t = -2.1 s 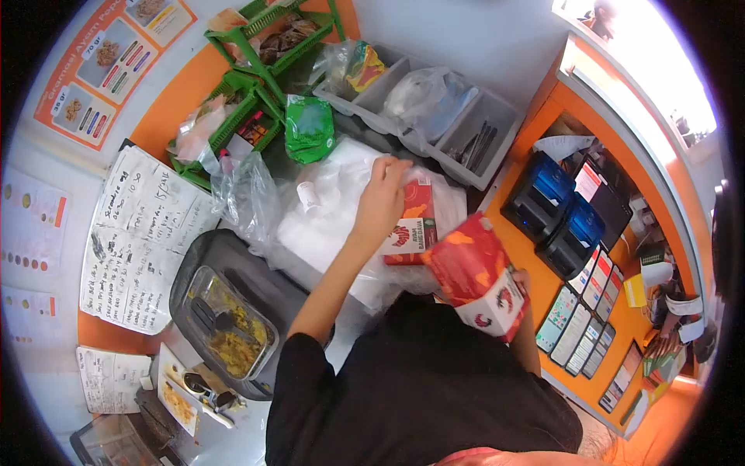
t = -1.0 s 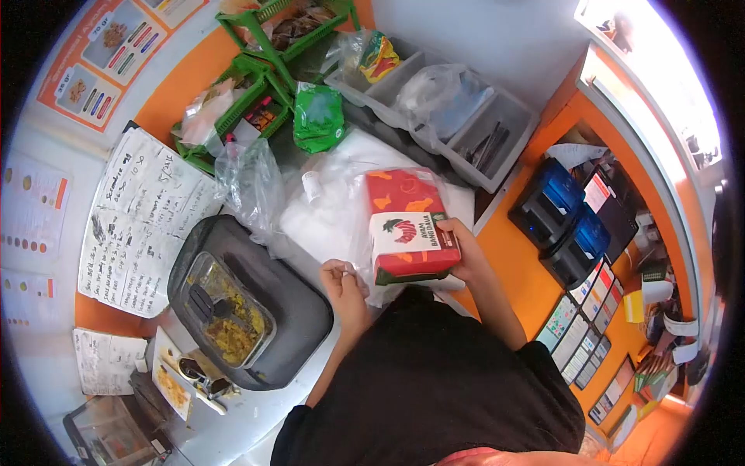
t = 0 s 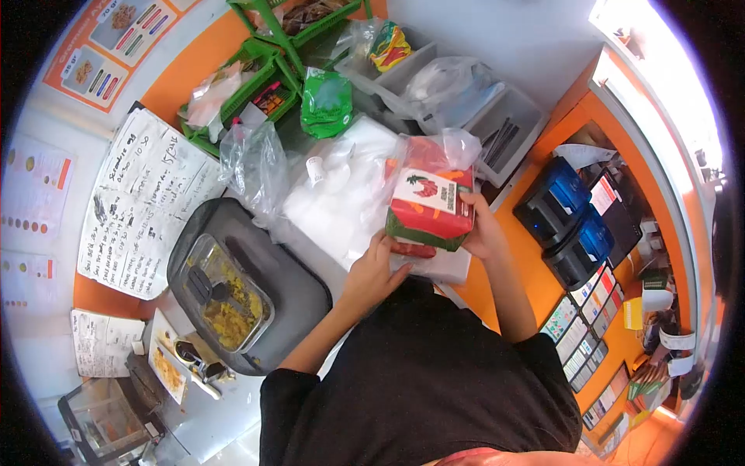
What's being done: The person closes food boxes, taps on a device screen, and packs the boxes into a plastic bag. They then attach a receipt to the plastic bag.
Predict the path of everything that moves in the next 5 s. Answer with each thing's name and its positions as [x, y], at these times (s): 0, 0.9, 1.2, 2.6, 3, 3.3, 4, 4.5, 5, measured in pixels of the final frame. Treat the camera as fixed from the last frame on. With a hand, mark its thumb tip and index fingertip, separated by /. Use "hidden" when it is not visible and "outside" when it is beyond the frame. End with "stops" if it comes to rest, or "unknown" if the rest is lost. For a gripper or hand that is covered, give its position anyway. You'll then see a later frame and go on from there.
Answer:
red food box: [433, 196] [416, 203] [410, 208] [383, 211] [383, 211] [383, 211] [367, 214] [367, 213] [389, 264]
red food box: [413, 248] [413, 248] [413, 248] [413, 248] [413, 248] [413, 248] [413, 248] [373, 264] hidden
clear plastic carrier bag: [425, 198] [412, 210] [400, 219] [397, 217] [385, 216] [381, 219] [370, 224] [374, 228] [390, 244]
left hand: [409, 267]/[396, 245] [402, 299]/[403, 288] [406, 293]/[404, 287] [379, 260]/[380, 254] [381, 261]/[376, 241] [366, 271]/[356, 262] [341, 259]/[327, 261] [315, 286]/[300, 290] [344, 246]/[335, 211]
right hand: [463, 192]/[440, 190] [459, 225]/[465, 186] [460, 229]/[473, 185] [592, 212]/[608, 192] [611, 197]/[618, 190] [537, 189]/[540, 172] [401, 228]/[390, 193] [422, 207]/[409, 186] [450, 261]/[436, 206]

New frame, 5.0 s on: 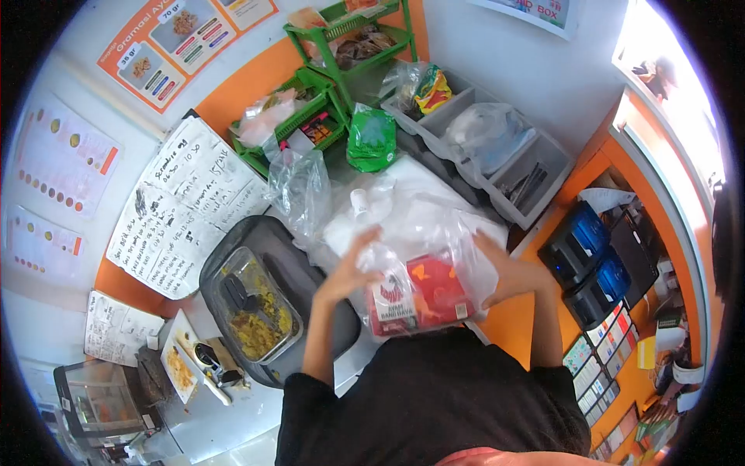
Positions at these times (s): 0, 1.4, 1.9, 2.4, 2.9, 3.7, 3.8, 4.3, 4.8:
red food box: [419, 296] [437, 249] stops
clear plastic carrier bag: [421, 277] [405, 248] [415, 244] [429, 247] stops
crumpled clear plastic bag: [268, 116] [257, 110] [257, 107] [263, 103] [242, 117] [271, 128] [277, 132] [292, 141] [432, 133]
left hand: [384, 272]/[378, 240] [340, 215]/[346, 215] [342, 218]/[348, 215] [336, 237]/[333, 205] [235, 131]/[231, 129] [243, 137]/[241, 136] [279, 150]/[278, 147] [286, 155]/[291, 156] [266, 133]/[264, 127]
right hand: [477, 293]/[469, 242] [245, 82]/[250, 80] [255, 67]/[257, 65] [253, 65]/[255, 64] [237, 83]/[236, 85] [282, 120]/[291, 112] [286, 130]/[296, 124] [313, 158]/[320, 142] [463, 121]/[454, 121]

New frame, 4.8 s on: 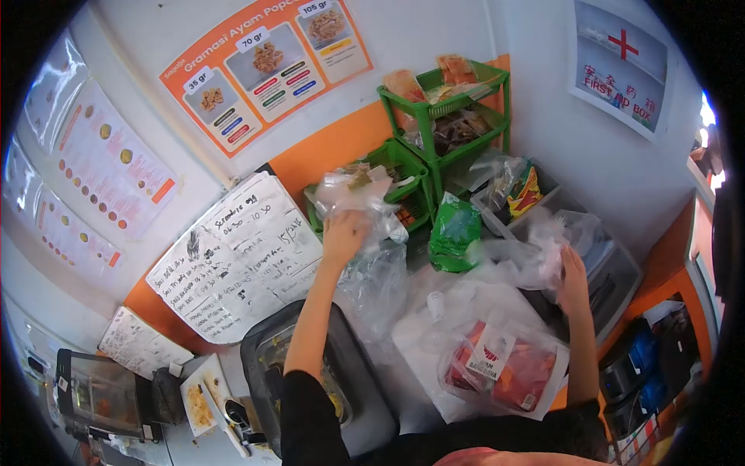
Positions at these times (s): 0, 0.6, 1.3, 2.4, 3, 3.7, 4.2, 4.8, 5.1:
red food box: [503, 366] [503, 366] [503, 366] [503, 366] [503, 366] [481, 356] [528, 380] [566, 365] [520, 393]
clear plastic carrier bag: [501, 363] [501, 363] [492, 364] [500, 362] [509, 364] [498, 356] [538, 378] [567, 364] [524, 378]
crumpled clear plastic bag: [530, 254] [552, 271] [564, 247] stops
left hand: [353, 218]/[351, 211] [371, 248]/[355, 230] [484, 380]/[471, 383] [469, 412]/[471, 366] [539, 383]/[531, 383] [538, 388]/[551, 373] [493, 408]/[487, 364] [521, 457]/[530, 396] [500, 401]/[507, 376]
right hand: [564, 249]/[554, 246] [554, 330]/[553, 321] [445, 390]/[440, 373] [566, 378]/[568, 368] [496, 389]/[508, 359] [506, 383]/[520, 351] [598, 370]/[598, 401] [553, 420]/[569, 413] [529, 382]/[532, 375]

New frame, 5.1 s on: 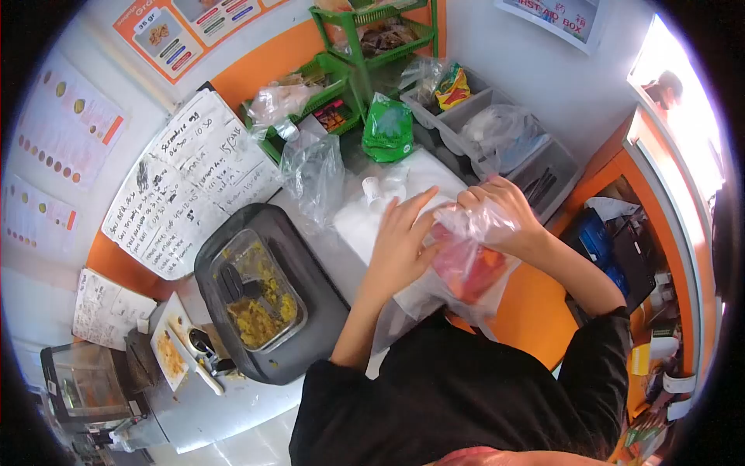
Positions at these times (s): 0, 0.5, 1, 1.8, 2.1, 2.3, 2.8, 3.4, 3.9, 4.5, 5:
red food box: [468, 259] [436, 233] [436, 262] [446, 252] [435, 255] [442, 265] stops
clear plastic carrier bag: [471, 250] [447, 234] [441, 267] [448, 266] [439, 260] [434, 260] [437, 253] [440, 261] [440, 264] [439, 263] [443, 268]
paper receipt: [375, 189] [375, 189] [375, 189] [375, 189] [375, 189] [375, 189] [375, 189] [375, 189] [375, 189] [375, 189] [362, 172]
left hand: [441, 241]/[441, 212] [467, 400]/[499, 376] [438, 272]/[442, 264] [434, 267]/[436, 250] [434, 263]/[432, 245] [437, 258]/[429, 245] [436, 246]/[434, 241] [443, 253]/[439, 248] [442, 273]/[438, 256] [431, 262]/[428, 248] [369, 200]/[367, 178]
right hand: [468, 222]/[468, 210] [459, 215]/[440, 196] [431, 220]/[410, 218] [445, 208]/[437, 203] [462, 244]/[456, 236] [453, 251]/[451, 242] [436, 277]/[437, 266] [451, 262]/[446, 267] [454, 263]/[451, 265] [466, 268]/[465, 270] [459, 284]/[464, 277]

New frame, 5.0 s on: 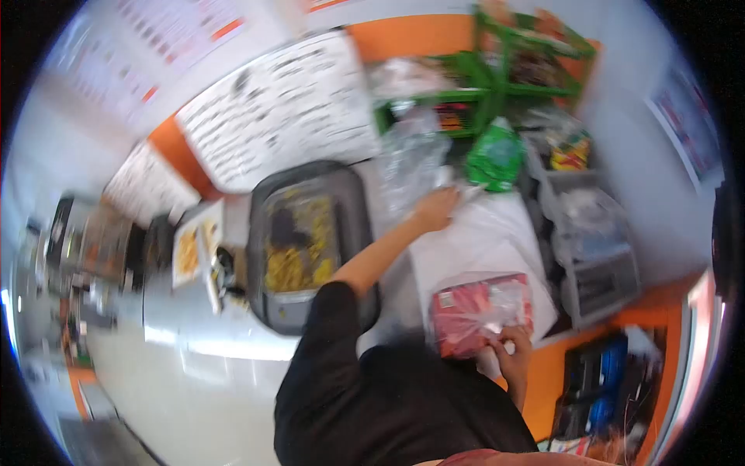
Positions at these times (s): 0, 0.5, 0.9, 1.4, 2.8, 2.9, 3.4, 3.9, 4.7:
paper receipt: [456, 186] [439, 185] [220, 323] [218, 319] [227, 318] [222, 318] [233, 327] [207, 369] [482, 314]
left hand: [450, 216]/[458, 194] [434, 198]/[433, 194] [219, 324]/[232, 308] [211, 315]/[223, 310] [219, 298]/[229, 301] [214, 298]/[227, 302] [227, 299]/[241, 298] [188, 335]/[191, 352] [467, 286]/[481, 282]
right hand: [490, 342]/[497, 339] [503, 339]/[520, 321] [237, 332]/[254, 297] [237, 305]/[248, 299] [227, 350]/[231, 353] [227, 351]/[232, 353] [229, 362]/[234, 363] [244, 366]/[247, 363] [462, 360]/[456, 356]

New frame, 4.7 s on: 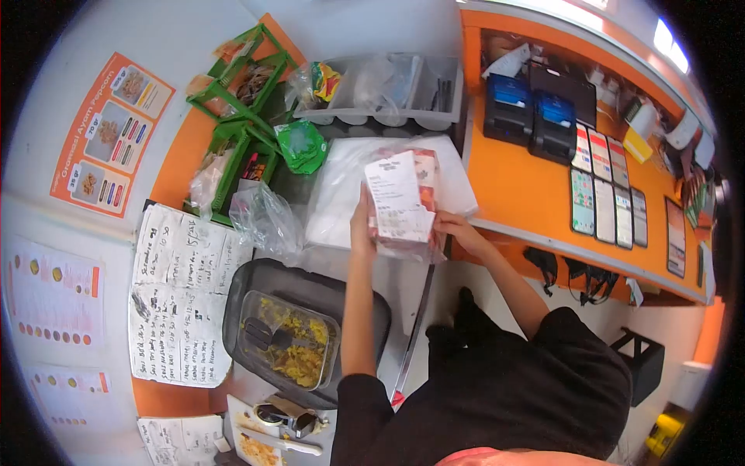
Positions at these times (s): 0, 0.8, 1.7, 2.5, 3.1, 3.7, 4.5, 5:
red food box: [417, 192] [401, 202] [405, 198] [410, 193] stops
paper receipt: [398, 197] [435, 193] [448, 190] [419, 203] [389, 210] [389, 218] [389, 288] [400, 274]
left hand: [363, 199]/[369, 188] [362, 238]/[355, 218] [404, 243]/[390, 235] [384, 224]/[379, 221] [362, 228]/[362, 228] [348, 240]/[347, 240] [355, 299]/[363, 291] [366, 275]/[376, 271]
right hand: [436, 228]/[431, 233] [451, 219]/[439, 213] [460, 212]/[446, 211] [471, 207]/[471, 218] [455, 217]/[454, 225] [458, 230]/[461, 233] [441, 285]/[441, 292] [454, 265]/[452, 272]

